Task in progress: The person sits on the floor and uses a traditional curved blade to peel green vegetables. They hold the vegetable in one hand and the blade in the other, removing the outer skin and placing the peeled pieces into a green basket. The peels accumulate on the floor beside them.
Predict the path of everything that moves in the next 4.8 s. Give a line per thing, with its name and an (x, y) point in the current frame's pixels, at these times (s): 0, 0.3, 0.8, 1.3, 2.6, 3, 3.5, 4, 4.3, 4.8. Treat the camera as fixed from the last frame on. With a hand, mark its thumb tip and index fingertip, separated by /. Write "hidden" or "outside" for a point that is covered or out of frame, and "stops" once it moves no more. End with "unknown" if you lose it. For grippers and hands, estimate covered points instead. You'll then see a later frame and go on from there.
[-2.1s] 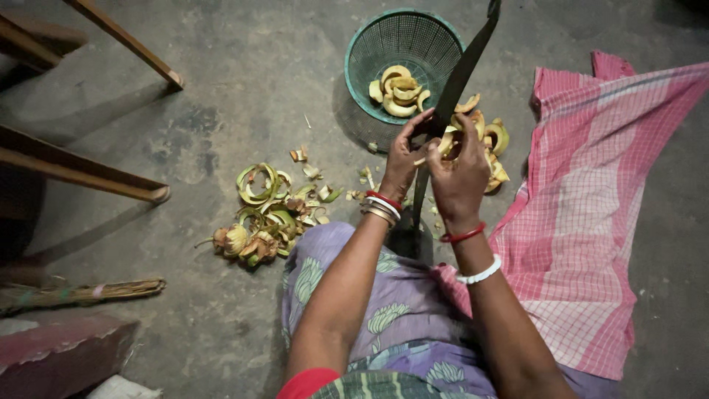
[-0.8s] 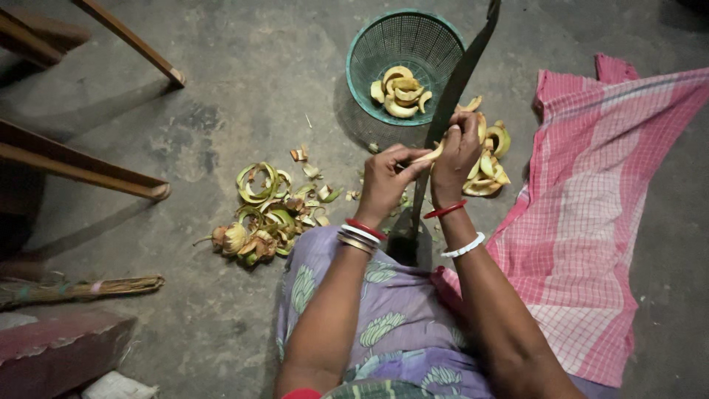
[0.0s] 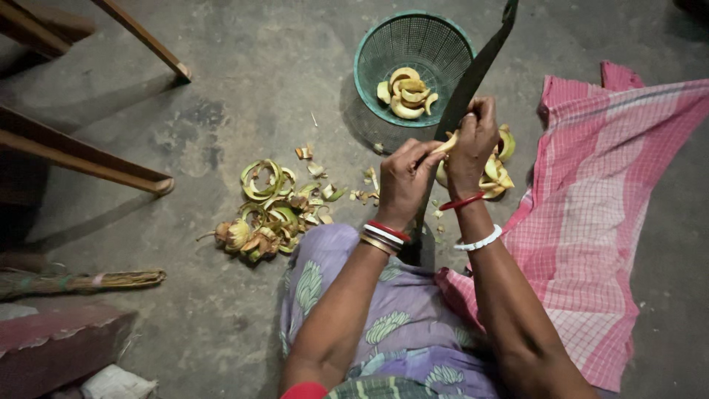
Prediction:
curved pale green vegetable slice: (445, 146) (446, 150) (448, 150) (441, 155) (457, 158) (463, 155) (466, 147) (466, 140) (461, 141) (459, 142)
right hand: (470, 117)/(466, 113) (463, 120)/(461, 119) (464, 122)/(460, 118) (469, 121)/(467, 115) (437, 164)/(465, 131) (453, 155)/(466, 130) (472, 151)/(466, 128) (480, 133)/(465, 123) (477, 125)/(462, 121) (466, 125)/(459, 129)

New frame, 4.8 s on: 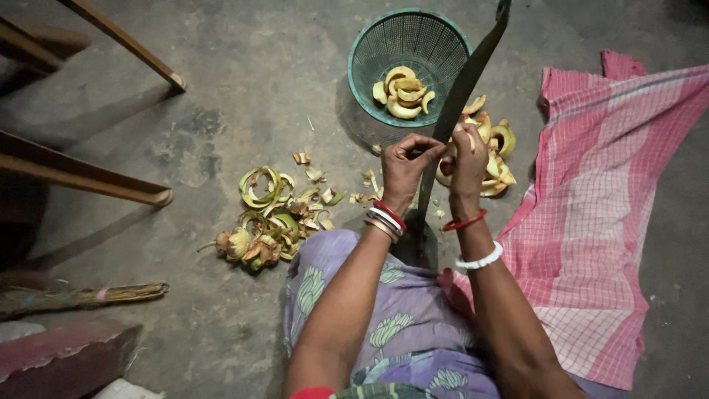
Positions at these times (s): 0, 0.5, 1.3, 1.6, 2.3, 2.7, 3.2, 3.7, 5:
curved pale green vegetable slice: (453, 144) (459, 142) (458, 136) (457, 123) (467, 129) (470, 167) (469, 161) (458, 149) (467, 138)
left hand: (441, 149)/(439, 146) (442, 150)/(440, 147) (442, 151)/(440, 148) (441, 152)/(439, 148) (431, 158)/(433, 154) (389, 165)/(385, 151) (468, 180)/(459, 169) (452, 165)/(452, 159) (426, 142)/(428, 142)
right hand: (460, 128)/(453, 131) (460, 138)/(460, 129) (453, 110)/(448, 100) (448, 111)/(441, 106) (474, 112)/(461, 108) (476, 142)/(466, 131) (487, 154)/(480, 141) (467, 152)/(460, 143) (476, 129)/(463, 130)

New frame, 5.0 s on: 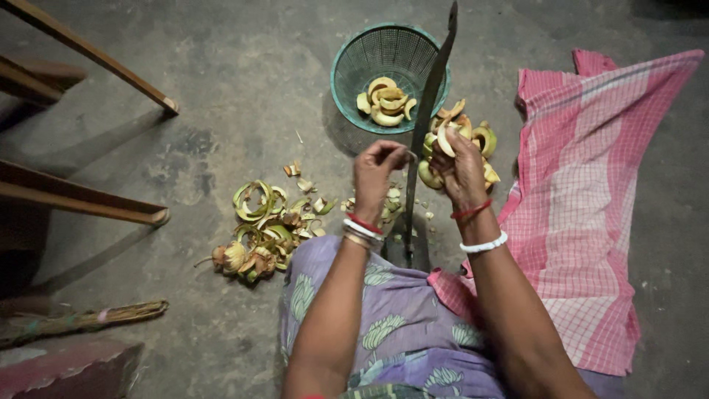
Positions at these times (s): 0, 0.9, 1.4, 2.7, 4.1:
curved pale green vegetable slice: (444, 141) (435, 152) (442, 153) (438, 156) (430, 150)
left hand: (402, 147)/(405, 147) (420, 162)/(421, 153) (420, 164)/(419, 158) (418, 155)/(420, 145) (418, 154)/(417, 139)
right hand: (452, 132)/(440, 133) (452, 160)/(444, 155) (436, 170)/(429, 164) (454, 160)/(442, 157) (421, 159)/(434, 155)

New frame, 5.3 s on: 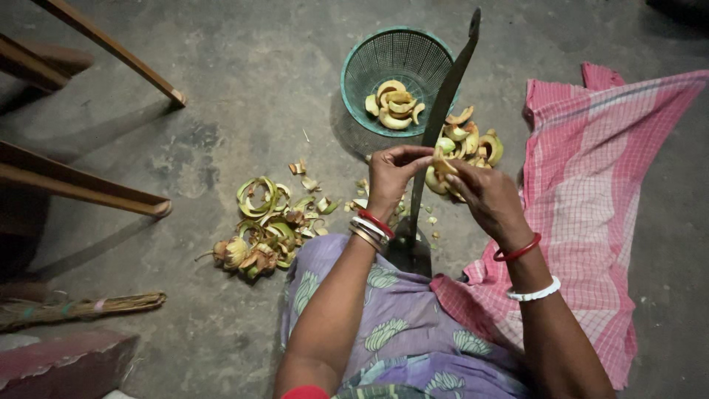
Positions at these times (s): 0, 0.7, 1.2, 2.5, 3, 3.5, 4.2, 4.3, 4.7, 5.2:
curved pale green vegetable slice: (442, 164) (441, 154) (441, 157) (446, 150) (444, 172) (436, 169) stops
left hand: (430, 160)/(431, 151) (428, 157)/(429, 148) (431, 163)/(432, 151) (429, 156)/(430, 149) (390, 182)/(387, 179) (427, 167)/(428, 154) (427, 166)/(430, 156) (428, 167)/(431, 157) (427, 169)/(428, 161) (424, 161)/(426, 157)
right hand: (448, 177)/(447, 159) (438, 170)/(447, 166) (437, 171)/(445, 165) (446, 156)/(442, 155) (447, 184)/(443, 176) (454, 187)/(444, 165) (456, 181)/(453, 172) (456, 182)/(453, 173) (450, 182)/(451, 176) (444, 177)/(442, 169)

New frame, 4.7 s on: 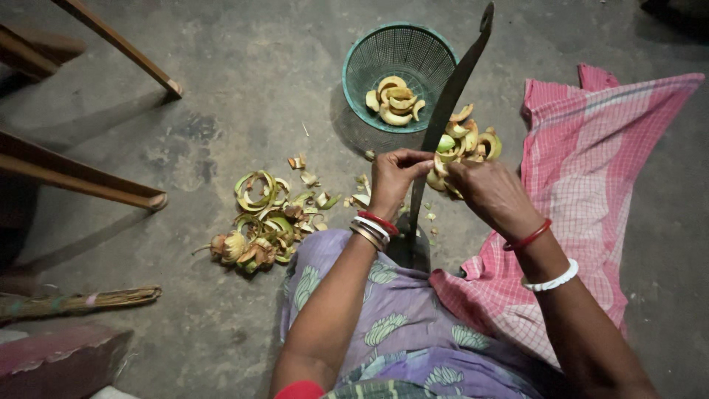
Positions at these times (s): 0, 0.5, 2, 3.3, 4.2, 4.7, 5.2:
left hand: (431, 164)/(433, 156) (428, 156)/(431, 152) (428, 165)/(429, 155) (375, 186)/(368, 175) (433, 165)/(435, 163) (437, 172)/(441, 165) (437, 178)/(439, 165)
right hand: (455, 178)/(455, 171) (449, 172)/(447, 164) (435, 172)/(445, 173) (457, 180)/(441, 176) (437, 184)/(435, 170) (438, 182)/(433, 173) (448, 187)/(445, 184)

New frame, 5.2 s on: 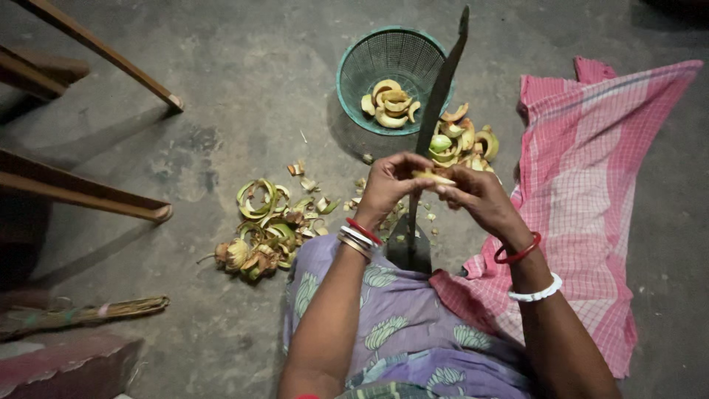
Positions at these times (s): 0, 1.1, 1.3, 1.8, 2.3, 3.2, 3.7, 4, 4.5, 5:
curved pale green vegetable slice: (434, 178) (441, 166) (439, 165) (434, 162) (432, 156) (444, 161) (437, 163) (440, 165) (438, 163) (433, 160)
left hand: (428, 180)/(430, 167) (424, 155)/(425, 151) (424, 151)/(425, 147) (426, 157)/(425, 146) (423, 157)/(424, 146) (421, 157)/(418, 151) (425, 159)/(426, 153) (426, 162)/(426, 155) (426, 158)/(426, 153) (424, 164)/(423, 152)
right hand: (440, 189)/(437, 186) (452, 178)/(450, 161) (446, 175)/(442, 161) (436, 176)/(439, 163) (429, 167)/(436, 164) (459, 169)/(442, 166) (442, 173)/(439, 160) (447, 175)/(442, 163) (443, 171)/(439, 161) (434, 171)/(434, 158)

